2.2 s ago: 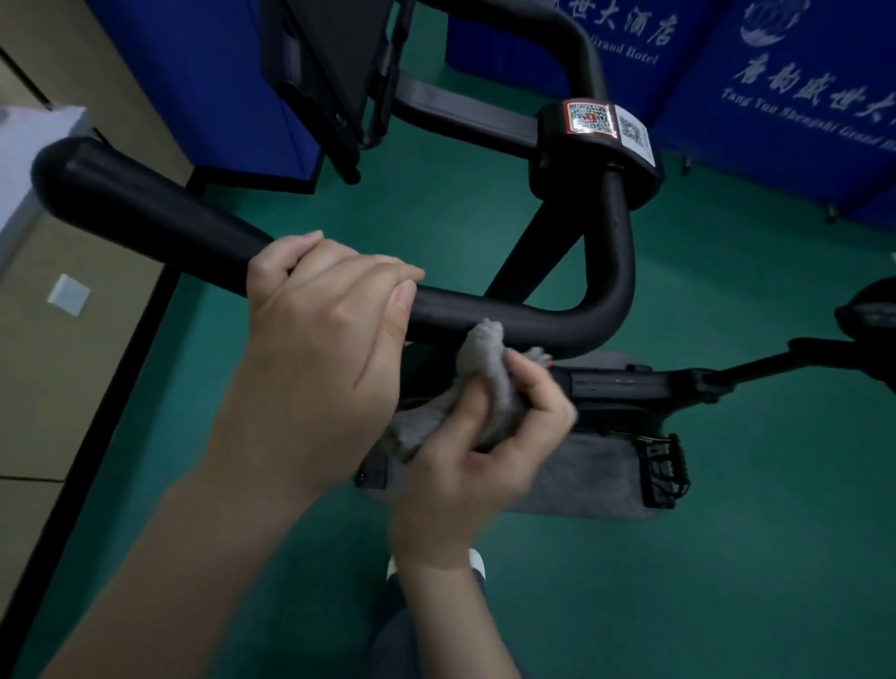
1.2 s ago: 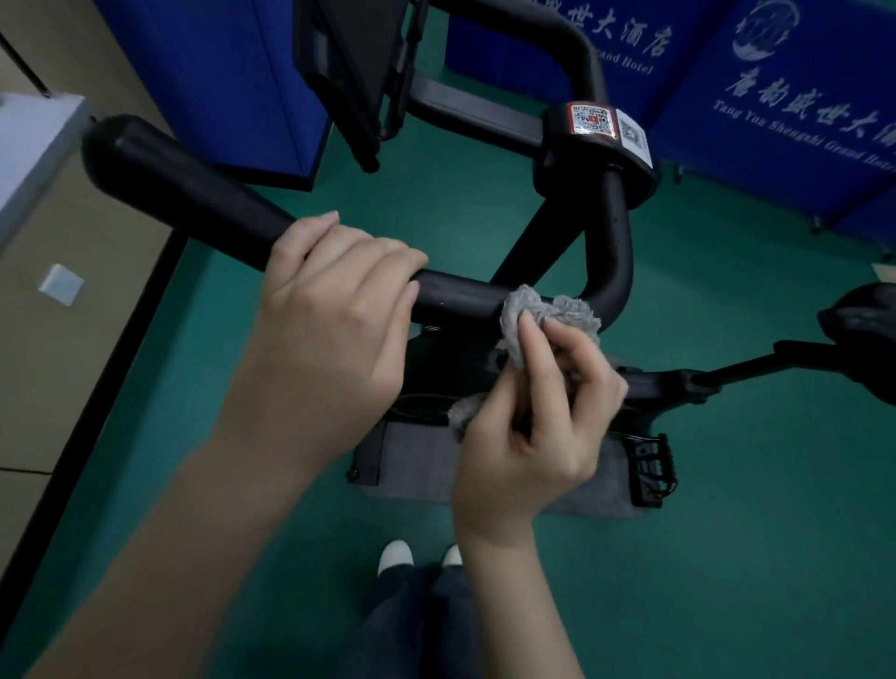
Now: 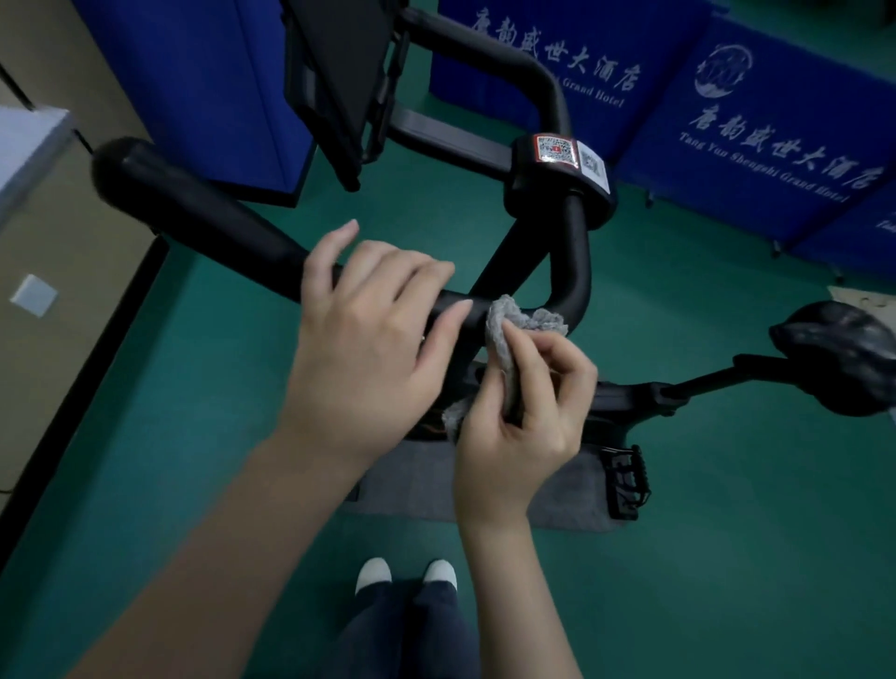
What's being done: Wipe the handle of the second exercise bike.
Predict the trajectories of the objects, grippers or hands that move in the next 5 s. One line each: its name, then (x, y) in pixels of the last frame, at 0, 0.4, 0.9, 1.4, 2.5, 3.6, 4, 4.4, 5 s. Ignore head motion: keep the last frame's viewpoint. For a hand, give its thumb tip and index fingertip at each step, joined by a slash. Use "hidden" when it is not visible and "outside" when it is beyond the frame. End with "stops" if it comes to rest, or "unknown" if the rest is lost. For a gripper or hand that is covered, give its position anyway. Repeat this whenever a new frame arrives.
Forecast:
gray cleaning cloth: (512, 343) (552, 342) (577, 329) (593, 304) (590, 254) (560, 263) (542, 298) (565, 276) (612, 276)
left hand: (453, 289)/(435, 268) (498, 290)/(465, 294) (522, 285)/(498, 304) (520, 283)/(501, 309) (508, 279)/(495, 309) (505, 281)/(483, 295) (458, 279)/(452, 294) (454, 281)/(448, 296) (445, 280)/(439, 300)
right hand: (510, 350)/(511, 322) (554, 341)/(557, 322) (572, 331)/(582, 308) (587, 298)/(589, 282) (572, 253)/(570, 247) (529, 266)/(518, 275) (480, 290)/(489, 300) (556, 271)/(543, 272) (615, 257)/(610, 248)

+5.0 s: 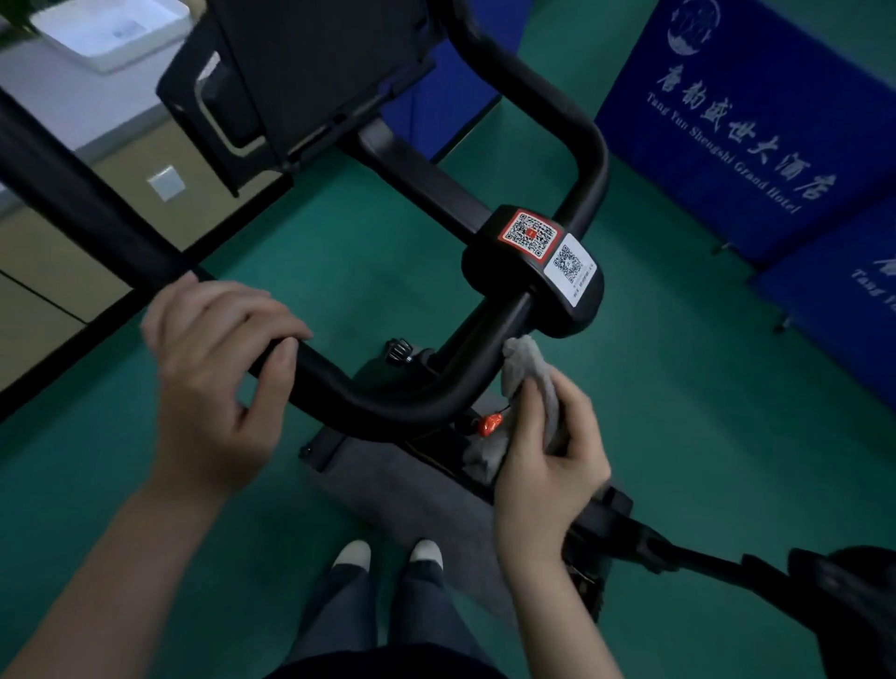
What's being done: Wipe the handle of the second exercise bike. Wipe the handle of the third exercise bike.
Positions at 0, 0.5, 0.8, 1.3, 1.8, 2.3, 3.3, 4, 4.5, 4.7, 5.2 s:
gray cleaning cloth: (521, 399) (490, 404) (508, 376) (423, 453) (331, 481) (307, 510) outside outside hidden hidden hidden
left hand: (281, 321)/(298, 337) (283, 321)/(299, 337) (282, 321)/(301, 336) (279, 320)/(298, 334) (282, 324)/(295, 331) (269, 372)/(275, 331) outside outside unknown
right hand: (535, 379)/(534, 367) (513, 372)/(508, 360) (533, 344)/(528, 338) (450, 426)/(451, 401) (361, 433)/(366, 408) (319, 482)/(304, 469) outside outside unknown

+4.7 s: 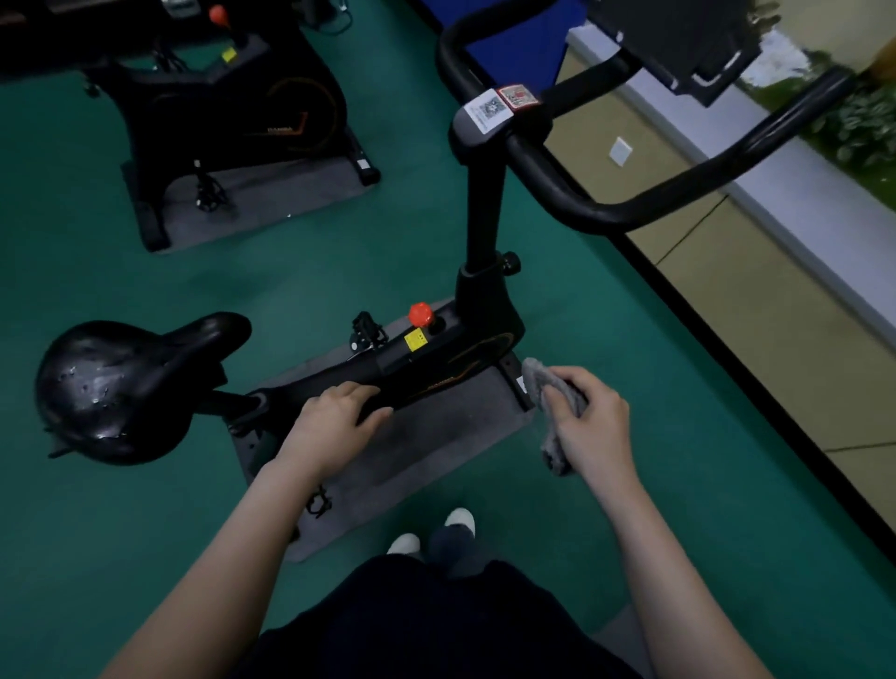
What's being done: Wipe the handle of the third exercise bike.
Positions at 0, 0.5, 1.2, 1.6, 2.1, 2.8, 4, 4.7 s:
gray cleaning cloth: (552, 406) (544, 347) (463, 237) (537, 153) (541, 168) (536, 161) (541, 171) (555, 165)
left hand: (388, 407)/(376, 387) (426, 364)/(408, 342) (413, 196)/(412, 187) (480, 110)/(491, 85) (503, 115)/(520, 95) (502, 114)/(519, 94) (503, 112)/(520, 91) (513, 131)/(530, 105)
right hand: (549, 389)/(539, 379) (542, 331)/(532, 320) (465, 229)/(456, 212) (541, 143)/(545, 127) (542, 161)/(545, 146) (530, 170)/(530, 151) (535, 174)/(541, 159) (540, 137)/(533, 139)

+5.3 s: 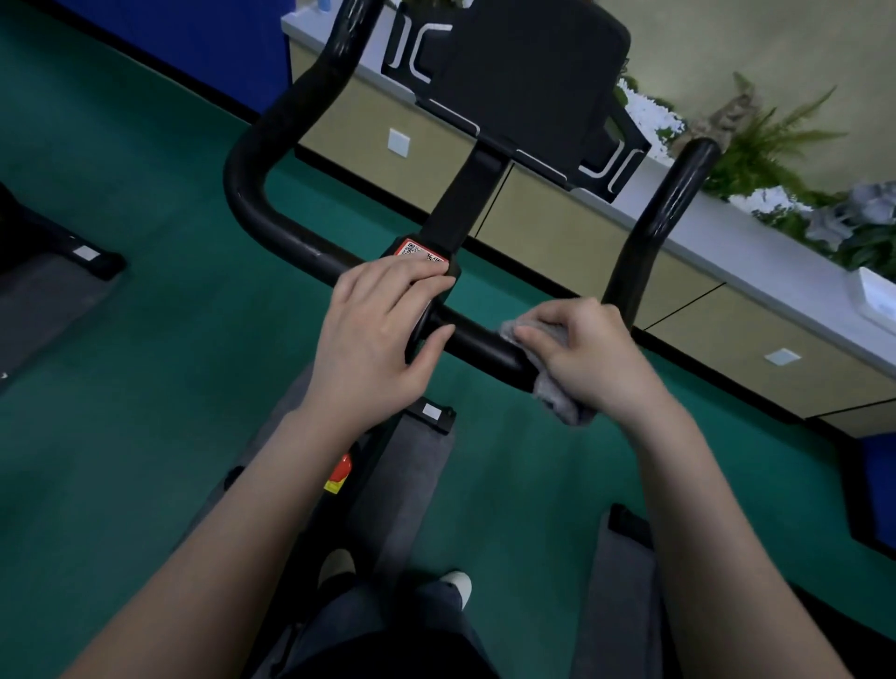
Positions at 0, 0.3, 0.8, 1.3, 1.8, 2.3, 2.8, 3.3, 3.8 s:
gray cleaning cloth: (543, 364) (552, 371) (547, 404) (434, 397) (462, 415) (488, 425) (520, 434) (575, 400) (572, 374)
left hand: (446, 319)/(445, 277) (445, 320)/(445, 278) (439, 314)/(444, 277) (438, 318)/(445, 278) (438, 328)/(445, 284) (470, 340)/(458, 292) (520, 363)/(506, 333) (529, 367)/(511, 336) (532, 368)/(513, 340)
right hand: (515, 325)/(507, 336) (544, 350)/(532, 347) (545, 388)/(535, 374) (454, 371)/(448, 358) (475, 389)/(478, 372) (506, 401)/(505, 382) (551, 416)/(553, 402) (559, 400)/(568, 373) (576, 359)/(553, 354)

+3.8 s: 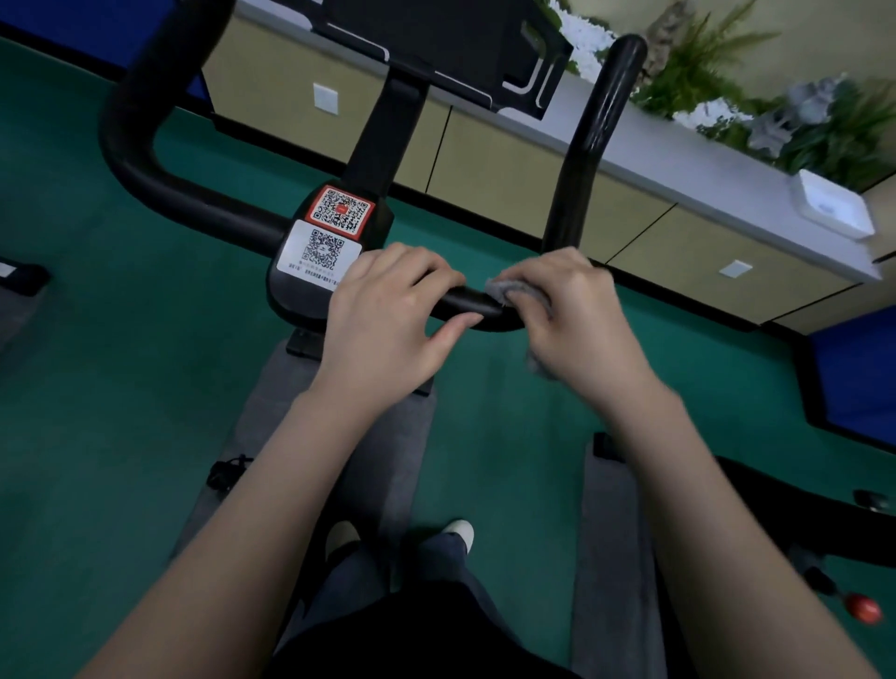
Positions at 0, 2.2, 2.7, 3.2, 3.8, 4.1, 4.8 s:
gray cleaning cloth: (521, 305) hidden hidden (567, 284) (549, 249) (553, 228) (543, 258)
left hand: (478, 304)/(457, 280) (469, 303)/(451, 278) (469, 306)/(451, 280) (476, 305)/(454, 280) (517, 311)/(491, 296) (519, 311)/(494, 296) (557, 302)/(520, 289)

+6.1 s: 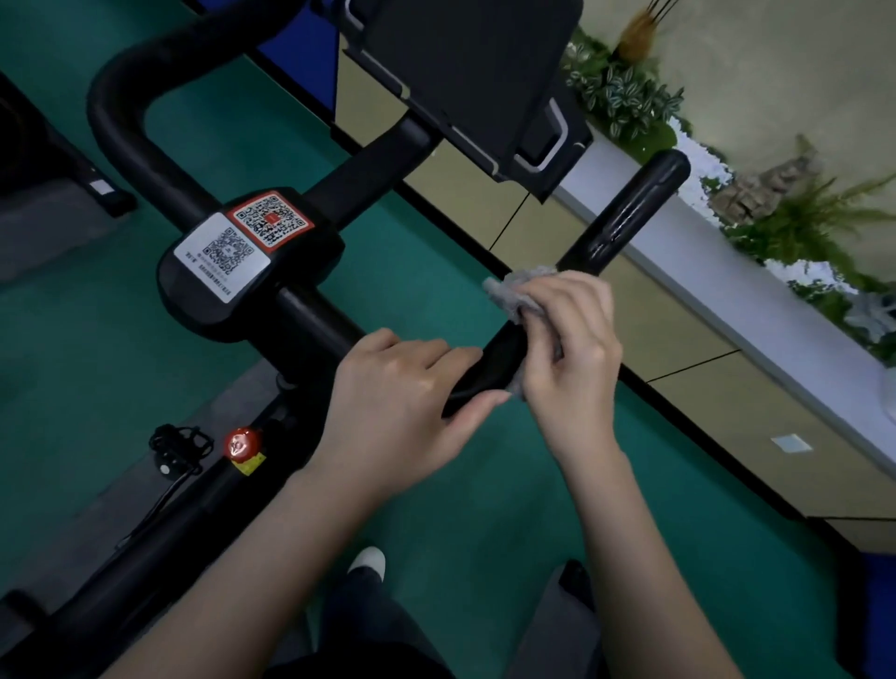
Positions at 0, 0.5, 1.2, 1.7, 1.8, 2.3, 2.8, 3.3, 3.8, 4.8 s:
gray cleaning cloth: (529, 305) (562, 323) (507, 381) (480, 439) (483, 450) (548, 353) (585, 301) (563, 281) (525, 289) (573, 222)
left hand: (501, 384)/(471, 364) (498, 379)/(470, 355) (493, 384)/(477, 357) (493, 385)/(479, 352) (498, 386)/(480, 351) (550, 356)/(518, 301) (556, 344)/(536, 298) (545, 343)/(528, 297) (542, 345)/(512, 317) (549, 331)/(525, 296)
right hand: (537, 303)/(519, 292) (575, 330)/(584, 306) (519, 371)/(499, 350) (495, 377)/(487, 363) (492, 383)/(487, 370) (557, 336)/(560, 317) (576, 300)/(585, 276) (550, 277)/(541, 267) (500, 285)/(487, 287) (565, 211)/(557, 220)

